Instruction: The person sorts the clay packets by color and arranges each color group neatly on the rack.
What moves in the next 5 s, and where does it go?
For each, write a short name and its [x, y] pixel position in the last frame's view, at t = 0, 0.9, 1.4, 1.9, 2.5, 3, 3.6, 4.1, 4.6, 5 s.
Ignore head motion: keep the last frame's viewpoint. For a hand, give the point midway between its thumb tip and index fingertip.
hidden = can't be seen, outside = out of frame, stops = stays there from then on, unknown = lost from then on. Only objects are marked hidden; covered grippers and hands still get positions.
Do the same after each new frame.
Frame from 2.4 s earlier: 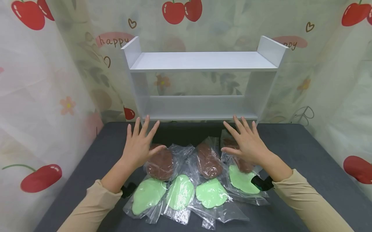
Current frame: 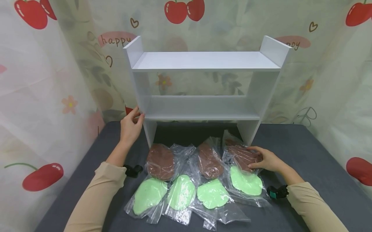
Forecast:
brown clay in clear plastic bag: [243, 157] [243, 151] [238, 149] [233, 146] [226, 151] [219, 133] [209, 98] [193, 71] [175, 63] [164, 60]
right hand: [245, 155] [248, 148] [245, 146] [242, 141] [238, 144] [237, 130] [229, 98] [209, 72] [191, 62] [178, 60]

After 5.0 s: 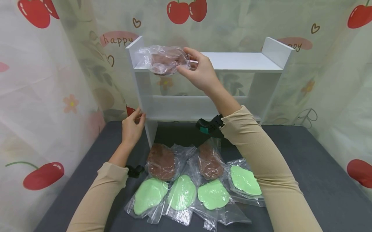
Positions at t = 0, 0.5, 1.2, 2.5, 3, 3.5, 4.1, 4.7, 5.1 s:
brown clay in clear plastic bag: [210, 161] [210, 161] [210, 161] [210, 161] [210, 161] [211, 161] [211, 161] [211, 159] [210, 153]
right hand: [180, 60] [175, 62] [195, 82] [221, 149] [219, 156] [216, 162] [216, 162] [216, 157] [218, 152]

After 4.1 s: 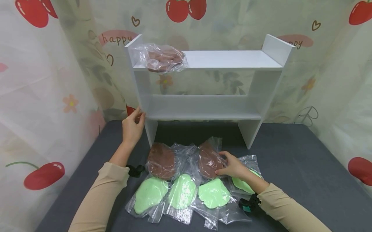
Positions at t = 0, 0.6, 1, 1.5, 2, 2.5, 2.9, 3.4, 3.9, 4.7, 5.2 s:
brown clay in clear plastic bag: [211, 160] [211, 158] [211, 154] [212, 152] [209, 156] [209, 152] [214, 135] [219, 113] [220, 109] [224, 72] [222, 58]
right hand: [216, 161] [216, 155] [218, 151] [219, 148] [218, 153] [220, 150] [226, 134] [231, 114] [234, 107] [234, 71] [229, 55]

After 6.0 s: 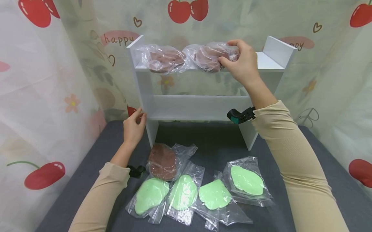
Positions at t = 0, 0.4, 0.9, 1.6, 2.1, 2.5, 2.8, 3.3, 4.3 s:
right hand: [222, 53] [222, 54] [234, 60] [211, 117] [191, 147] [182, 155] [179, 155] [177, 157] [181, 156]

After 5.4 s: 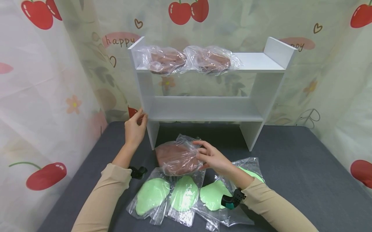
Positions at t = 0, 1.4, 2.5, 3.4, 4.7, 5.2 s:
brown clay in clear plastic bag: [179, 158] [201, 136] [227, 100] [253, 54] [256, 49] [251, 57]
right hand: [193, 146] [223, 126] [260, 92] [283, 56] [270, 49] [262, 56]

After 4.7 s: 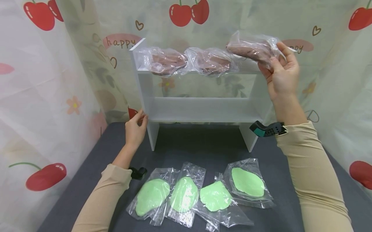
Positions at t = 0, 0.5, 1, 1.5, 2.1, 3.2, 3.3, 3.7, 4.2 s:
brown clay in clear plastic bag: [256, 50] [251, 58] stops
right hand: [270, 51] [262, 57] [264, 62] [272, 66] [254, 103] [240, 159] [241, 161] [241, 166] [240, 173]

